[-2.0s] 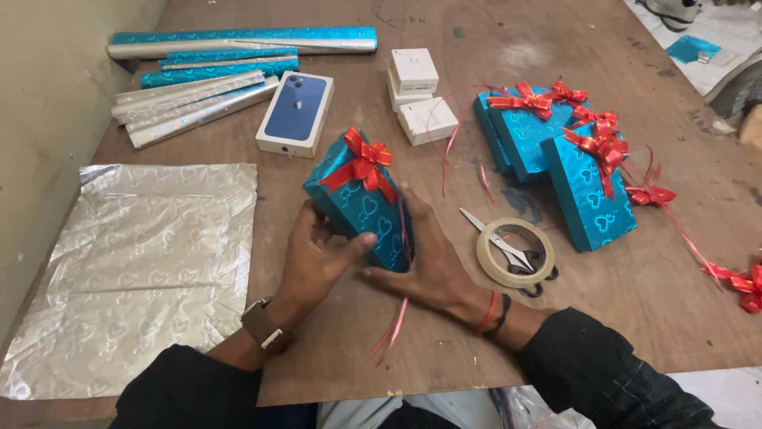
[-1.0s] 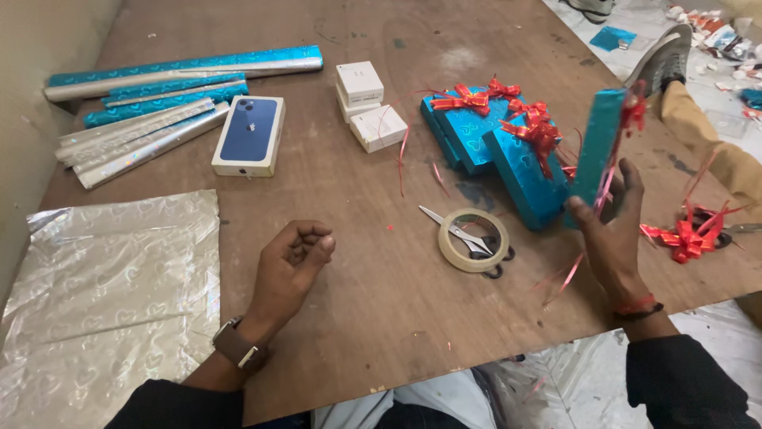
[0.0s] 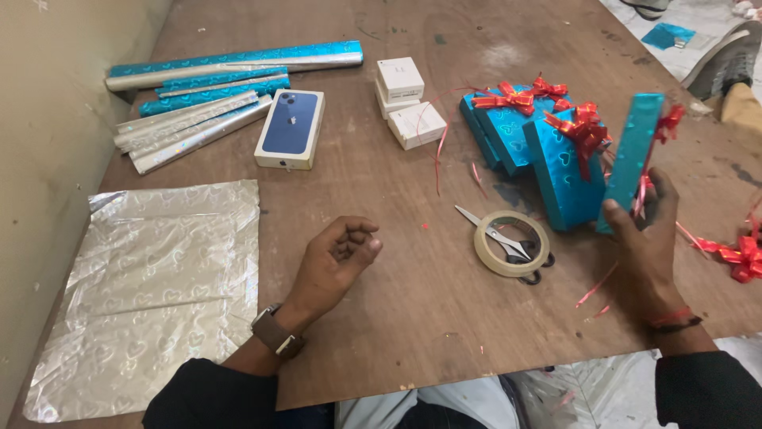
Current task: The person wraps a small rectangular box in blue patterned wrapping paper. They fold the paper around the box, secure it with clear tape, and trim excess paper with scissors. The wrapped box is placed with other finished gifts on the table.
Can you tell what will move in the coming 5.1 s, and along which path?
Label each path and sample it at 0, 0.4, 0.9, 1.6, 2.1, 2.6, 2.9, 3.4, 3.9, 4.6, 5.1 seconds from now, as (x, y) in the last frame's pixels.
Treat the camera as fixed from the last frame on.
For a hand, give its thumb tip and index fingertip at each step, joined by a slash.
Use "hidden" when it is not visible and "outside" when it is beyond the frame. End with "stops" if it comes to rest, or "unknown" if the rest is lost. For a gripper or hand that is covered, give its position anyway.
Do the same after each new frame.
blue wrapped gift box with red bow: (632, 160) (640, 161) (630, 175) (611, 182) stops
blue and silver wrapping paper sheet: (155, 292) (155, 292) (155, 292) (155, 292) (155, 292) (155, 292) (155, 292) (151, 289) (167, 282) (202, 259) (295, 274)
left hand: (376, 247)/(375, 233) (375, 247)/(374, 232) (373, 247)/(371, 230) (371, 245)/(369, 235) (371, 242)/(370, 239) (370, 242)/(367, 240) (374, 262)/(370, 257) (218, 300)/(195, 258) (269, 292)/(244, 250) (270, 256)/(269, 249) (360, 242)/(356, 227)
right hand: (609, 205)/(652, 170) (615, 208)/(666, 177) (602, 217)/(681, 182) (621, 205)/(665, 183) (428, 252)/(424, 234) (393, 271)/(396, 259) (392, 270)/(392, 257) (390, 268)/(397, 258) (392, 270)/(398, 261) (396, 272)/(400, 262) (413, 233)/(411, 200)

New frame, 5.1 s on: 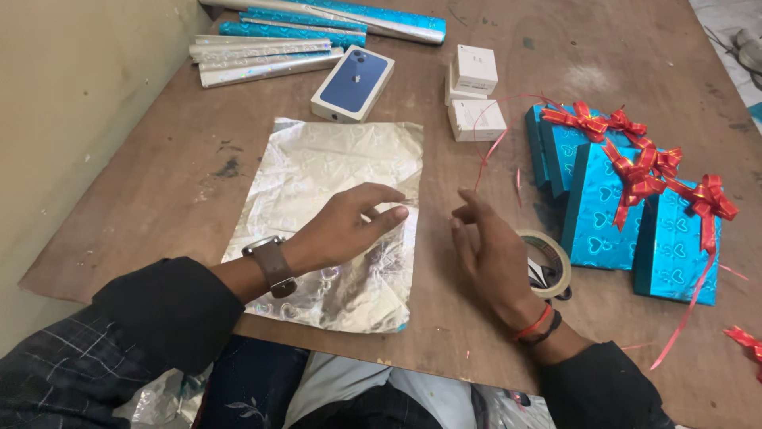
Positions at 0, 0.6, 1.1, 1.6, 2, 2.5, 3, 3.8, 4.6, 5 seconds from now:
blue and silver wrapping paper sheet: (333, 224) (360, 228) (383, 237) (388, 244) stops
iPhone box: (354, 83) (354, 83) (354, 83) (365, 83) (370, 74) (451, 183) (433, 199) (402, 208) (398, 220) (398, 218)
left hand: (401, 216)/(400, 201) (394, 257)/(392, 204) (405, 225)/(398, 200) (374, 138)/(332, 73) (373, 105)/(336, 59) (383, 239)/(398, 159) (368, 232)/(369, 147) (341, 213)/(351, 174) (352, 205)/(349, 177) (362, 263)/(366, 186)
right hand: (455, 225)/(465, 192) (458, 224)/(461, 195) (441, 241)/(440, 220) (431, 258)/(434, 243) (432, 260)/(435, 245) (517, 212)/(555, 168) (472, 222)/(507, 171) (448, 232)/(457, 193) (426, 259)/(444, 208) (425, 258)/(441, 212)

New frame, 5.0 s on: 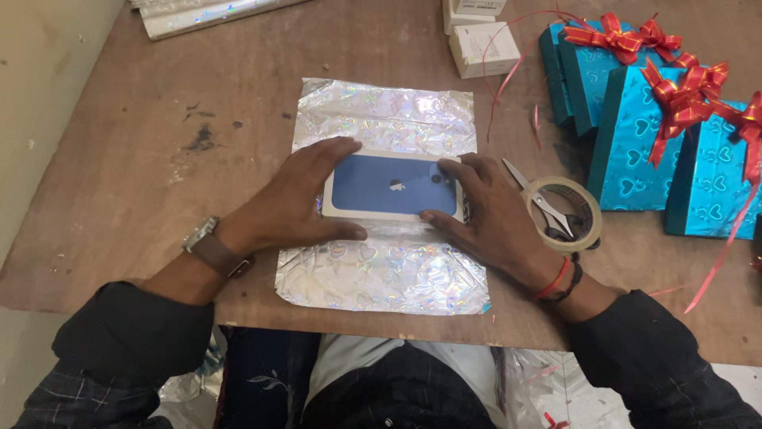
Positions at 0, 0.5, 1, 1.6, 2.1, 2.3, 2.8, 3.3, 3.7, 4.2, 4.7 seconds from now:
blue and silver wrapping paper sheet: (383, 214) (383, 214) (378, 218) (383, 206) (384, 185) (383, 180) (384, 157) stops
iPhone box: (394, 186) (386, 183) (386, 183) (389, 182) (400, 166) stops
left hand: (358, 232)/(353, 143) (355, 226)/(354, 153) (358, 226)/(357, 155) (371, 241)/(374, 182) (359, 223)/(377, 199) (363, 187)/(361, 179) (366, 171)/(355, 160) (360, 166)/(344, 157) (357, 167)/(358, 152) stops
right hand: (428, 219)/(443, 164) (419, 289)/(412, 257) (416, 290)/(405, 279) (415, 279)/(411, 266) (441, 218)/(437, 202) (507, 217)/(491, 170) (437, 219)/(443, 183) (413, 251)/(416, 189) (413, 255)/(415, 191) (410, 264)/(410, 187) (411, 259)/(420, 182)

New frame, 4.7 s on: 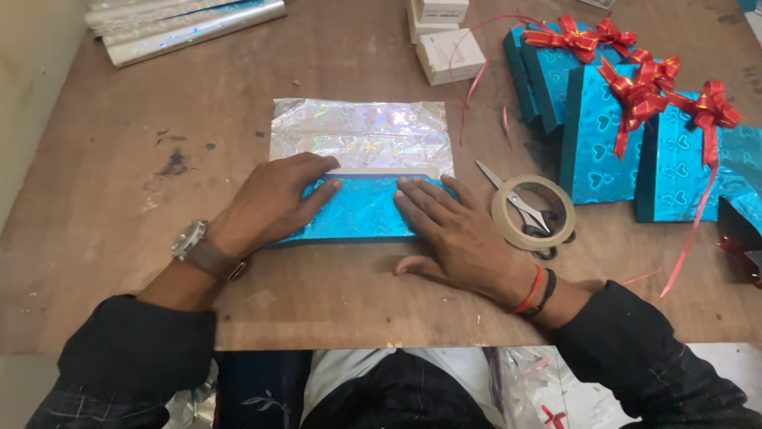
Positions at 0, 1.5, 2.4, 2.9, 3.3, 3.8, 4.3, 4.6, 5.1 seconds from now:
blue wrapped gift box with red bow: (679, 158) (679, 158) (679, 158) (679, 158) (679, 158) (679, 158) (679, 158) (679, 158) outside
blue wrapped gift box with red bow: (604, 133) (604, 133) (604, 133) (602, 129) (564, 166) outside hidden hidden hidden
left hand: (339, 185)/(337, 167) (292, 172)/(288, 146) (374, 196)/(362, 167) stops
right hand: (397, 270)/(400, 192) (395, 249)/(389, 196) (579, 176)/(632, 155) (567, 170)/(624, 140) (547, 229)/(598, 179) (716, 223)/outside (692, 220)/outside (685, 194)/outside (685, 178)/outside

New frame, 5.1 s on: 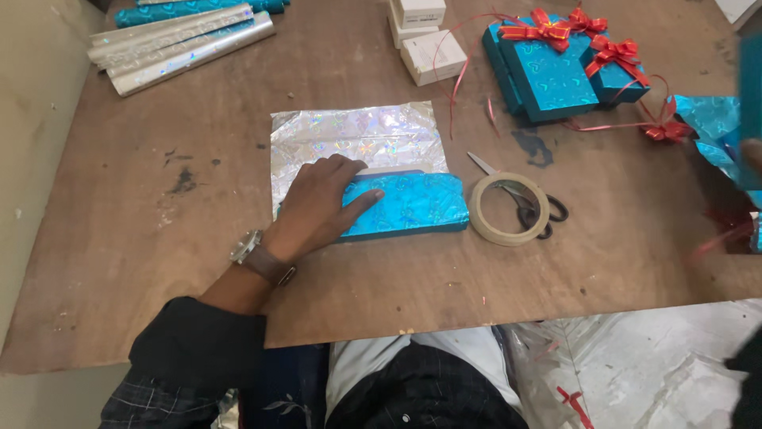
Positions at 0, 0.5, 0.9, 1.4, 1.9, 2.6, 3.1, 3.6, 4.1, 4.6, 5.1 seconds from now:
roll of clear tape: (510, 209) (510, 209) (510, 209) (510, 209) (498, 206) (395, 154) (390, 164) (401, 164) (411, 175) (408, 180) (407, 182)
left hand: (375, 198)/(362, 170) (374, 198)/(361, 173) (372, 199)/(361, 177) (368, 194)/(359, 174) (370, 195)/(361, 172) (370, 193)/(355, 151) (363, 184)/(358, 175) (331, 160)/(326, 151) (357, 182)/(351, 179) (361, 185)/(354, 181) (363, 186)/(356, 182)

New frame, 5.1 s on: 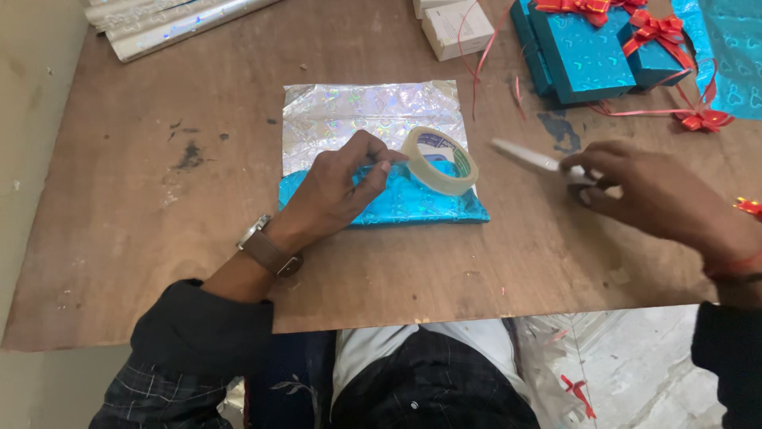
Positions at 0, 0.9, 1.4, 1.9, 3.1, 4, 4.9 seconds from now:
iPhone box: (404, 155) (404, 155) (404, 155) (404, 155) (404, 155) hidden (381, 149)
roll of clear tape: (439, 161) (439, 157) (439, 161) (440, 163) (540, 130) (551, 145) (551, 145)
black-handled scissors: (562, 168) (484, 141) (491, 149) (539, 166) (525, 150) stops
left hand: (387, 164)/(380, 158) (389, 162)/(381, 156) (377, 149)/(371, 145) (372, 142)/(377, 131) (389, 159)/(375, 145) (383, 167)/(380, 160) (366, 171)/(354, 150)
right hand: (577, 198)/(567, 166) (531, 159)/(486, 126) (542, 166)/(514, 135) (560, 189)/(552, 170) (510, 161)/(508, 149) (413, 145)/(408, 145) (399, 172)/(399, 111)

